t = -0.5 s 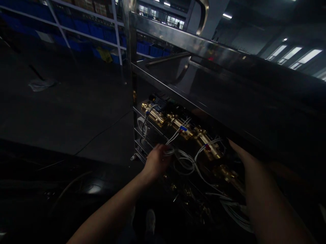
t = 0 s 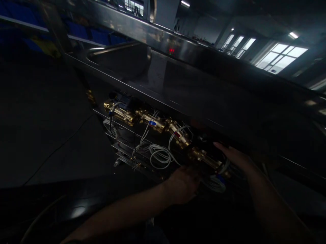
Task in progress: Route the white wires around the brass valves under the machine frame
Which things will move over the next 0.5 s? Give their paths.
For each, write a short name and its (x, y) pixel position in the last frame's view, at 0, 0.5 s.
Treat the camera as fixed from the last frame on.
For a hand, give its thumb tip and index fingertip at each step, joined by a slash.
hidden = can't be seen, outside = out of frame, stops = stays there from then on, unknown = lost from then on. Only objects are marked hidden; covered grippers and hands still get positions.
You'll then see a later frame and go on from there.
brass valve with black housing and white cable: (209, 158) (211, 147)
left hand: (198, 185)/(201, 176) (189, 160)/(189, 157)

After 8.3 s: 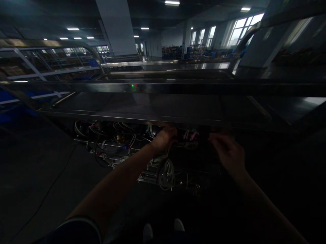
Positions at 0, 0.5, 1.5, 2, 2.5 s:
brass valve with black housing and white cable: (187, 138) (175, 138) (178, 135) (189, 139) (187, 139)
left hand: (176, 140)/(177, 137) (164, 146)/(163, 146) (169, 165)/(169, 161) (187, 140)/(185, 128) (184, 134)/(189, 128)
right hand: (213, 140)/(209, 135) (188, 138)/(187, 126) (192, 133)/(193, 128) unknown

